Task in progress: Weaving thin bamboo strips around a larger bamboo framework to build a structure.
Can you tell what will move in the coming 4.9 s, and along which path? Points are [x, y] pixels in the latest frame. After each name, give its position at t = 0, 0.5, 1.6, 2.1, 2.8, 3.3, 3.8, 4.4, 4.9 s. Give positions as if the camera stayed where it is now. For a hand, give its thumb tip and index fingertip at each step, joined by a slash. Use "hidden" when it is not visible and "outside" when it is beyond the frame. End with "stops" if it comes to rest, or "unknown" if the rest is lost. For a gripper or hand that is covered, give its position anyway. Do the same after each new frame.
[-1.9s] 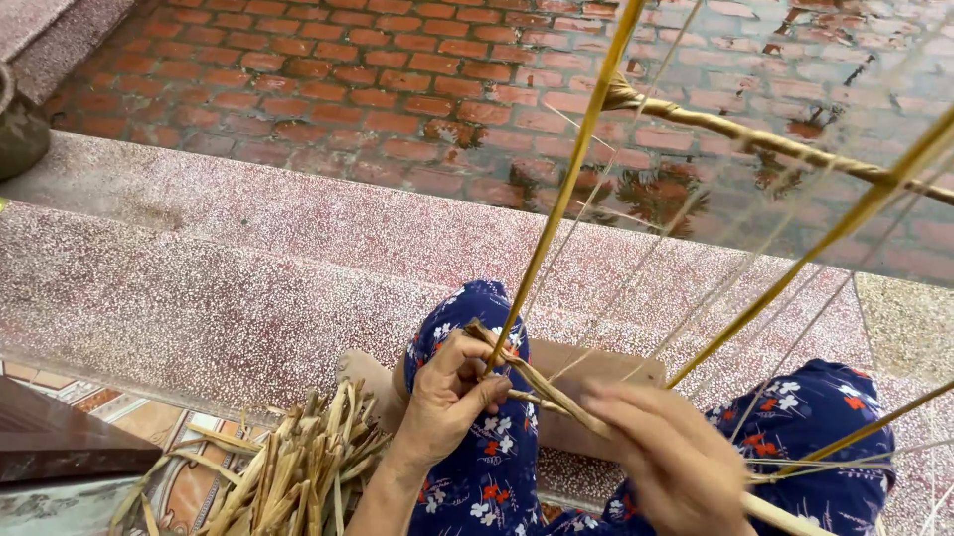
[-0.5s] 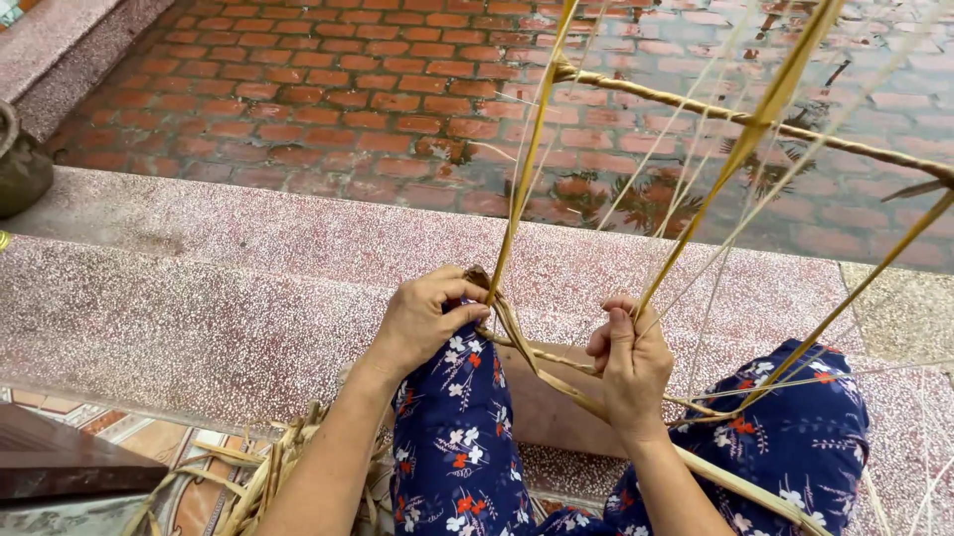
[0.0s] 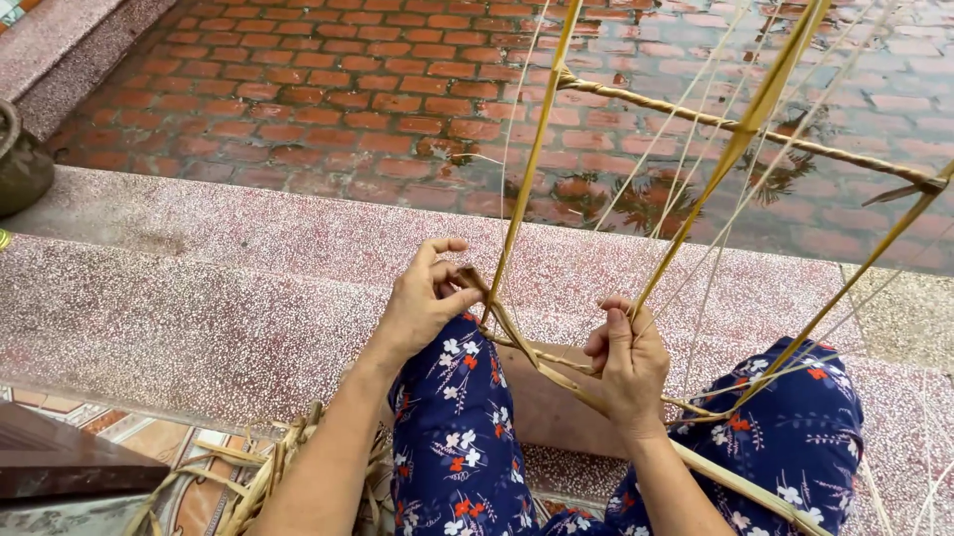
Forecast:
yellow rectangular framework with thin white ribs: [723, 171] [716, 172] [718, 182] [735, 178] [704, 165] [666, 173] [646, 188] [620, 237] [615, 241]
long dried tan fiber strand: [584, 398] [592, 393] [593, 412] [593, 405] [594, 423] [597, 427] [589, 433] [575, 422] [578, 438]
left hand: [477, 294]/[464, 263] [467, 324]/[481, 309] [470, 321]/[486, 316] [441, 325]/[460, 321] [480, 347]/[473, 347] [497, 380]/[503, 365] [488, 359]/[491, 349] [490, 373]/[487, 366] [486, 381]/[483, 371]
right hand: [612, 314]/[599, 309] [635, 314]/[635, 287] [634, 316]/[629, 298] [641, 313]/[638, 294] [630, 323]/[623, 305] [606, 329]/[609, 297] [609, 346]/[634, 301] [548, 344]/[533, 339] [515, 347]/[492, 351]

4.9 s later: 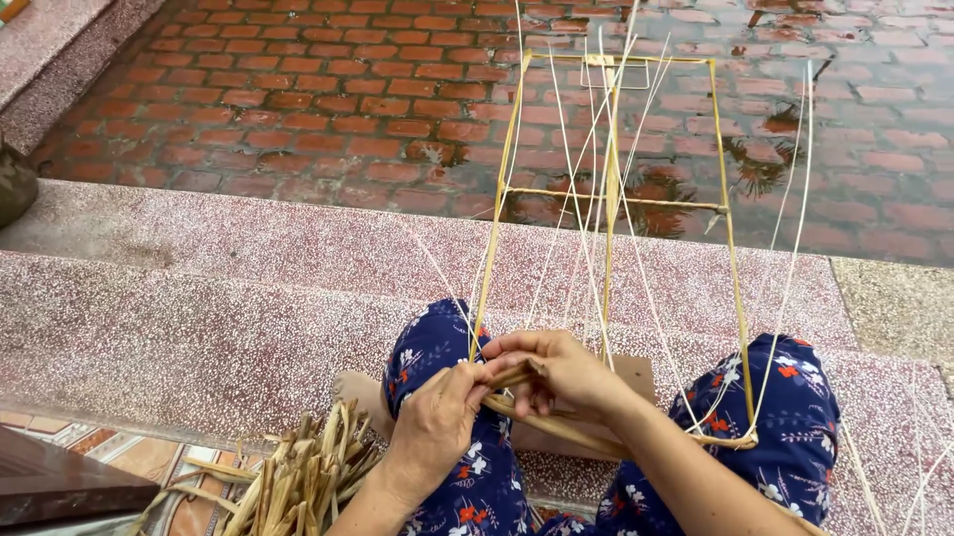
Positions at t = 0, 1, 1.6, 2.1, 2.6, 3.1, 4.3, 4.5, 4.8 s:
yellow rectangular framework with thin white ribs: [613, 238] [611, 234] [624, 228] [628, 231] [630, 233] [639, 234] [647, 225] [634, 239] [608, 331]
long dried tan fiber strand: [581, 438] [560, 438] [549, 443] [549, 445] [547, 447] [531, 427] [616, 464] [621, 458] [622, 474]
left hand: [487, 384]/[483, 374] [486, 417]/[499, 407] [483, 420]/[493, 408] [480, 426]/[493, 414] [478, 372]/[476, 365] [492, 370]/[506, 363] [501, 362]/[507, 357] [503, 361]/[507, 358] [510, 367]/[512, 366]
right hand: [515, 348]/[492, 352] [480, 377]/[482, 392] [481, 377]/[476, 391] [481, 375]/[479, 391] [512, 357]/[512, 365] [517, 359]/[516, 351] [528, 399]/[547, 409] [532, 399]/[551, 413] [540, 406]/[559, 416]

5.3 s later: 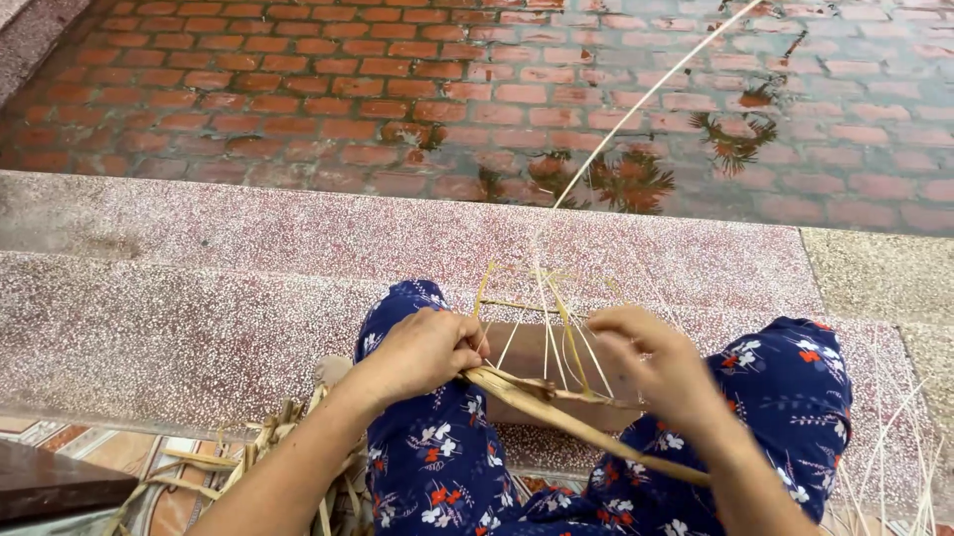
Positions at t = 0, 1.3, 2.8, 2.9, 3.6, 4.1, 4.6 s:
yellow rectangular framework with thin white ribs: [566, 328] [569, 369] [562, 352] [561, 352] [556, 351] stops
long dried tan fiber strand: [596, 436] [572, 474] [573, 308] [578, 302] [635, 361] [635, 466] [581, 480]
left hand: [478, 357]/[481, 354] [481, 415]/[480, 414] [484, 431]/[476, 423] [482, 432]/[474, 427] [497, 430]/[498, 438] [506, 414]/[503, 404] [504, 419]/[496, 416]
right hand: [595, 352]/[585, 339] [575, 506]/[591, 463] [513, 435]/[524, 390] [511, 437]/[511, 412] [566, 395]/[557, 400] [625, 512]/[583, 475] outside/[670, 519]

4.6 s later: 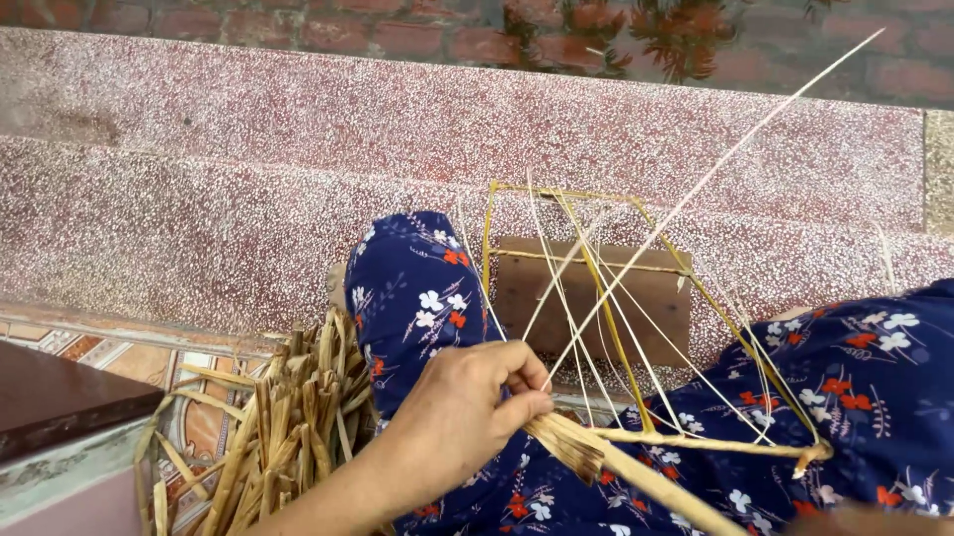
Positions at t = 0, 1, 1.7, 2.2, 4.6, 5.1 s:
long dried tan fiber strand: [648, 479] [642, 459] [589, 443] [607, 432] [680, 497] [653, 478]
left hand: [548, 396]/[536, 388] [557, 396]/[552, 386] [566, 382]/[565, 377] [634, 424]/[616, 413] [556, 406]/[546, 395] [532, 439]/[536, 429]
right hand: [765, 523]/[731, 476] [582, 389]/[573, 383] [594, 428]/[596, 416] [619, 415]/[616, 401] [890, 438]/[852, 411] [581, 396]/[570, 383]

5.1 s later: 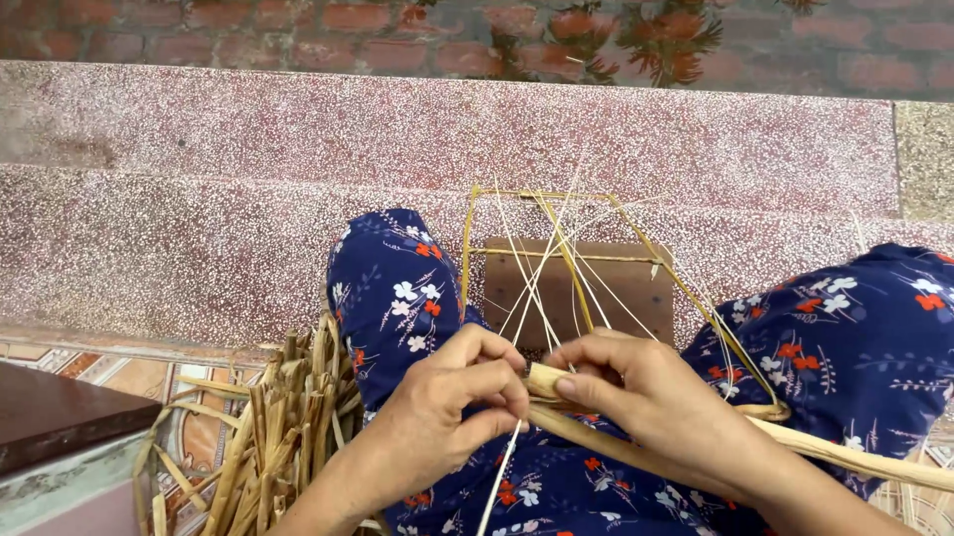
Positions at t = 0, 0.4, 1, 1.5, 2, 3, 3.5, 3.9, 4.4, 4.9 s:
long dried tan fiber strand: [626, 451] [642, 463] [565, 471] [837, 453] [735, 239] [619, 379] [649, 407] [680, 371] [719, 390] [630, 406]
long dried tan fiber strand: [805, 442] [821, 449] [743, 434] [852, 496] outside [706, 481] [717, 493] [619, 504] [842, 467] [755, 235]
left hand: [514, 421]/[517, 411] [524, 425]/[519, 413] [544, 386]/[535, 374] [555, 398]/[563, 396] [548, 382]/[542, 386] [569, 396]/[590, 378] [545, 360]/[534, 324] [569, 372]/[562, 354] [572, 400]/[578, 403] [575, 388]/[566, 397]
right hand: [561, 382]/[551, 372] [538, 395]/[550, 398] [614, 514]/[620, 481] [586, 410]/[601, 397] [592, 426]/[596, 420] [659, 348]/[645, 320] [682, 431]/[650, 404] [572, 452]/[558, 463] [603, 436]/[593, 396] [655, 418]/[663, 397]

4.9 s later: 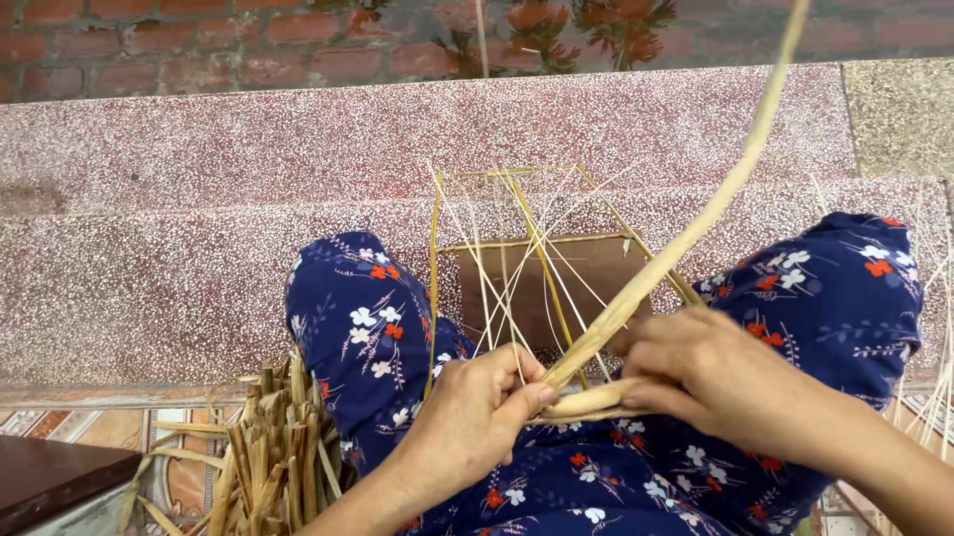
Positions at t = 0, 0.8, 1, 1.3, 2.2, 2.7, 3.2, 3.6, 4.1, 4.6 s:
yellow rectangular framework with thin white ribs: [549, 275] [556, 235] [553, 237] [553, 250] [551, 258] [544, 266] [545, 254] [553, 269] [556, 253] [542, 250]
long dried tan fiber strand: [604, 398] [647, 469] [643, 473] [660, 469] [643, 475] [658, 470] [657, 453] [614, 320] [547, 299] [565, 289]
long dried tan fiber strand: [708, 216] [538, 221] [585, 207] [604, 228] [847, 284] [729, 409] [769, 393] [739, 414] [845, 447] [765, 413]
left hand: [548, 386]/[540, 395] [540, 402]/[537, 386] [536, 396]/[536, 382] [552, 397]/[553, 395] [552, 379]/[555, 381] [561, 382]/[536, 355] [544, 376]/[531, 377] [580, 396]/[562, 392] [560, 370]/[544, 364] [568, 377]/[555, 370]
right hand: [629, 407]/[636, 384] [556, 356]/[555, 358] [636, 347]/[639, 345] [621, 347]/[625, 339] [683, 396]/[625, 365] [686, 445]/[660, 407] [738, 504]/[698, 455] [649, 290]/[648, 269] [585, 370]/[589, 358] [581, 331]/[578, 283]

